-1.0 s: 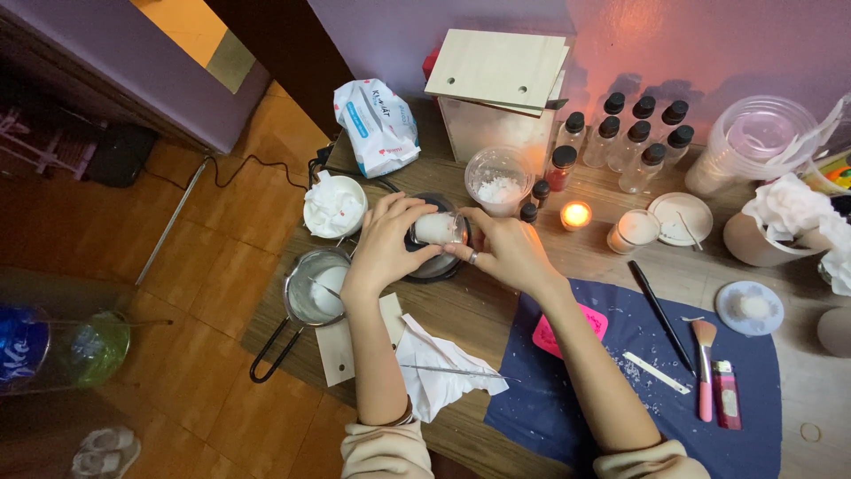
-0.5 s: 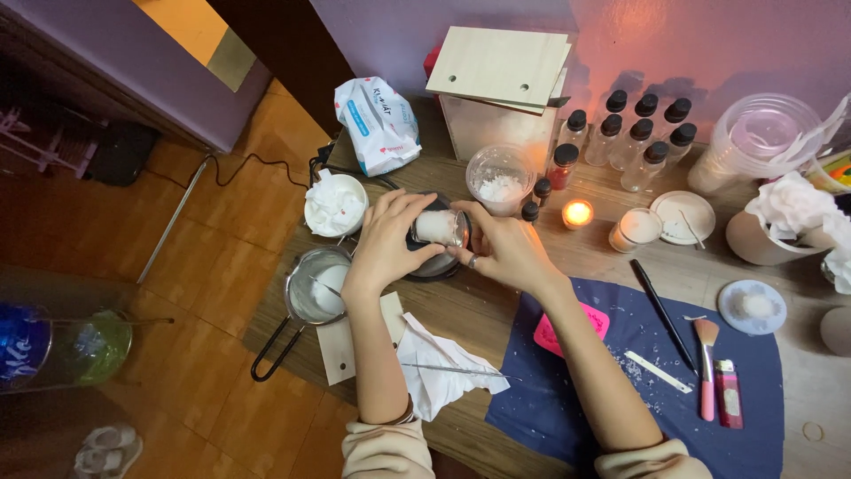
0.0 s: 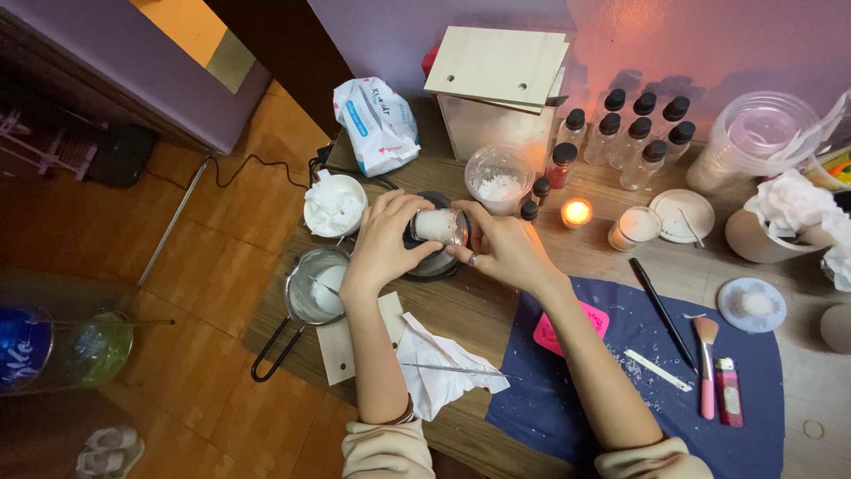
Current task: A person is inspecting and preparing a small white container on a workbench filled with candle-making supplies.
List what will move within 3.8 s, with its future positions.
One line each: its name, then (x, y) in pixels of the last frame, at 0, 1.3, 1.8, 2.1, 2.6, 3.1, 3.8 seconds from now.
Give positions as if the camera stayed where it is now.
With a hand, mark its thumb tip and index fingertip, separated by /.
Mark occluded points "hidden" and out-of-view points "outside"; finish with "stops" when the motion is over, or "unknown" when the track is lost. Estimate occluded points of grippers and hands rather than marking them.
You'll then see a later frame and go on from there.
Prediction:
small glass jar of white wax: (440, 226) (440, 223) (438, 225) (439, 225) (439, 223) (442, 222) (520, 291)
left hand: (437, 248)/(433, 211) (437, 242)/(433, 204) (436, 247)/(429, 203) (434, 247)/(427, 213) (434, 244)/(429, 208) (439, 243)/(431, 208) (497, 335)/(497, 265)
right hand: (454, 252)/(454, 207) (457, 252)/(455, 202) (454, 250)/(454, 201) (456, 250)/(454, 200) (456, 249)/(456, 203) (456, 248)/(458, 204) (520, 329)/(537, 245)

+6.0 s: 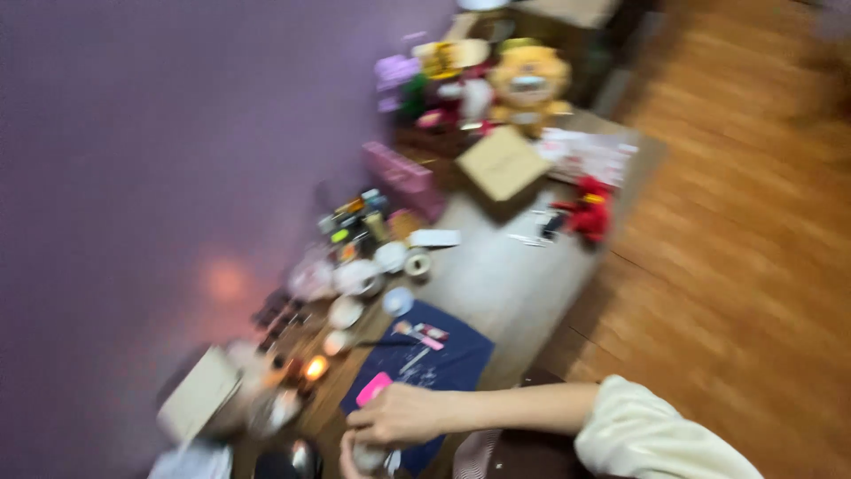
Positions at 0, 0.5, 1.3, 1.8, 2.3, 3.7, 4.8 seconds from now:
small glass jar of white wax: (371, 455) outside (374, 457) (373, 456) (384, 447) (447, 382) (410, 401)
left hand: (373, 446)/(354, 432) (342, 476)/(356, 469) (353, 454)/(371, 439) (355, 453)/(375, 433) (369, 446)/(387, 431) (365, 448)/(385, 459) (370, 456)/(326, 449)
right hand: (369, 442)/(364, 437) (364, 467)/(362, 465) (386, 451)/(359, 448) (386, 445)/(365, 449) (390, 440)/(380, 436) (452, 381)/(454, 368) (350, 457)/(330, 432)

